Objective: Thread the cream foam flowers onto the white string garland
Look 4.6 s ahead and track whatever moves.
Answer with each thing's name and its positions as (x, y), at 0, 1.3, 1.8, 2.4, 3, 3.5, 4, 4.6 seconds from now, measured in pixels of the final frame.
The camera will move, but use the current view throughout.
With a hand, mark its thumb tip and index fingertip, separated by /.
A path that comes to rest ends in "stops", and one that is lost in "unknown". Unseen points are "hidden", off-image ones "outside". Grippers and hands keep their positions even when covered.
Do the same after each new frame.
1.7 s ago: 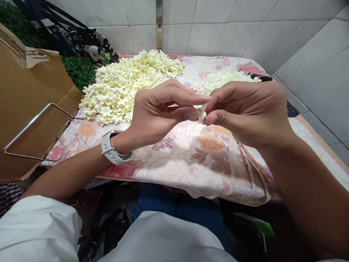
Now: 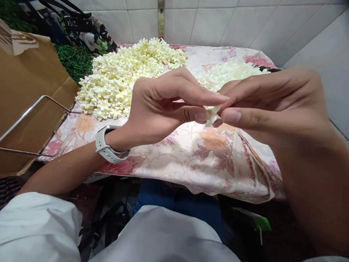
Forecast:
cream foam flower cluster: (212, 115) (208, 91) (206, 94) (201, 87) (208, 108) (208, 111) (208, 111) (197, 91)
left hand: (227, 123)/(232, 107) (237, 105)/(220, 89) (212, 99)/(212, 81) (208, 100)/(199, 80) (237, 151)/(207, 109) (244, 137)/(205, 112) (240, 135)/(210, 113) (206, 94)/(203, 81)
right hand: (214, 123)/(217, 115) (206, 103)/(212, 105) (215, 89)/(217, 102) (214, 84)/(223, 88) (197, 123)/(212, 114) (194, 125)/(209, 118) (196, 120)/(209, 116) (215, 85)/(218, 96)

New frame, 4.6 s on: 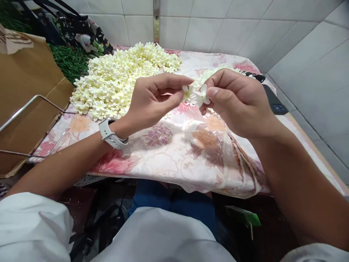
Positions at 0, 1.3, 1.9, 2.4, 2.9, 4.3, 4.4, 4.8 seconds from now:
cream foam flower cluster: (188, 93) (197, 114) (195, 114) (196, 99) (192, 92) (196, 100) (195, 99) (194, 96)
left hand: (196, 96)/(194, 85) (218, 132)/(194, 114) (218, 129)/(201, 118) (209, 112)/(201, 98) (201, 108)/(196, 90) (212, 128)/(212, 96) (212, 128)/(214, 88) (204, 114)/(208, 86)
right hand: (203, 88)/(207, 98) (192, 122)/(201, 111) (188, 123)/(202, 120) (202, 100)/(208, 104) (209, 74)/(223, 75) (191, 117)/(201, 105) (189, 111)/(201, 102) (209, 87)/(212, 100)

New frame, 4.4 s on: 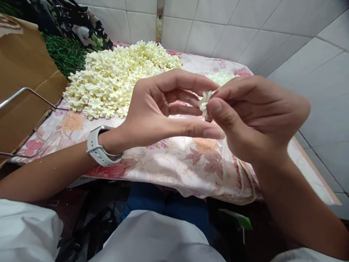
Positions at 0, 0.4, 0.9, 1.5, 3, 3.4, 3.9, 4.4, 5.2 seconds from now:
cream foam flower cluster: (205, 104) (202, 100) (202, 100) (204, 101) (203, 104) (203, 106) (198, 104) (203, 102) (194, 103)
left hand: (221, 137)/(226, 94) (211, 120)/(218, 91) (218, 117)/(208, 94) (218, 119)/(208, 102) (225, 123)/(209, 102) (222, 126)/(212, 100) (226, 122)/(210, 101) (217, 122)/(200, 92) (218, 111)/(194, 105)
right hand: (196, 117)/(211, 108) (222, 93)/(220, 106) (225, 87)/(228, 90) (193, 122)/(204, 113) (200, 119)/(209, 117) (209, 108)/(212, 117) (204, 103)/(209, 114) (215, 93)/(220, 102) (219, 83)/(227, 97)

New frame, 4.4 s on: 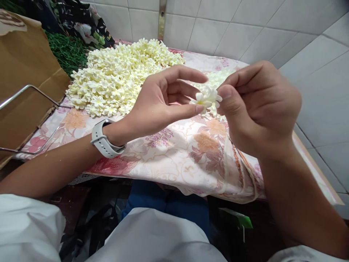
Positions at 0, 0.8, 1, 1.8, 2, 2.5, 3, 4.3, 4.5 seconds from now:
cream foam flower cluster: (206, 100) (197, 100) (198, 94) (196, 98) (195, 97) (204, 98) (202, 102) (201, 99) (199, 98)
left hand: (220, 119)/(204, 90) (222, 108)/(197, 103) (215, 106)/(194, 100) (208, 106)/(208, 94) (213, 108)/(210, 93) (219, 112)/(209, 93) (221, 117)/(209, 96) (216, 110)/(210, 95) (212, 109)/(209, 94)
right hand: (219, 90)/(224, 100) (223, 80)/(231, 94) (236, 62)/(244, 77) (190, 110)/(198, 106) (189, 110)/(193, 109) (197, 113)/(202, 110) (192, 119)/(201, 113) (191, 113)/(198, 112) (194, 107)/(196, 109)

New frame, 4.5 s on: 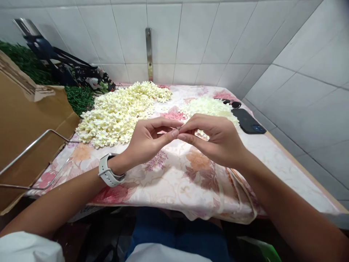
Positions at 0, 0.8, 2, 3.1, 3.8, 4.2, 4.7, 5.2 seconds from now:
left hand: (188, 138)/(185, 127) (187, 139)/(181, 126) (189, 145)/(185, 127) (189, 137)/(180, 133) (191, 144)/(179, 134) (188, 138)/(179, 127) (184, 133)/(177, 123) (193, 143)/(182, 129)
right hand: (177, 136)/(178, 137) (176, 137)/(179, 137) (181, 133)/(182, 141) (177, 131)/(183, 132) (179, 124)/(186, 130) (194, 110)/(207, 105) (172, 138)/(177, 136) (174, 137)/(179, 139)

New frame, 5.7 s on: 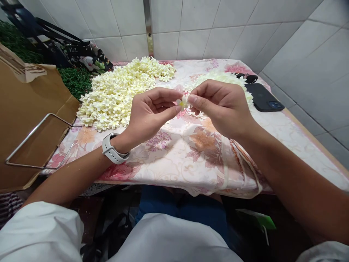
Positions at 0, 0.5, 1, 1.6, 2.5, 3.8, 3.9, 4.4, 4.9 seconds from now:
left hand: (192, 112)/(183, 99) (188, 108)/(179, 95) (189, 105)/(175, 91) (193, 114)/(180, 95) (195, 114)/(177, 96) (188, 110)/(186, 101) (188, 111)/(186, 103) (193, 112)/(185, 95) (187, 110)/(182, 96)
right hand: (184, 100)/(190, 107) (189, 92)/(198, 96) (178, 112)/(177, 113) (180, 106)/(189, 111) (190, 93)/(196, 101) (181, 111)/(183, 118) (182, 111)/(184, 118) (181, 104)/(189, 109) (197, 82)/(207, 88)

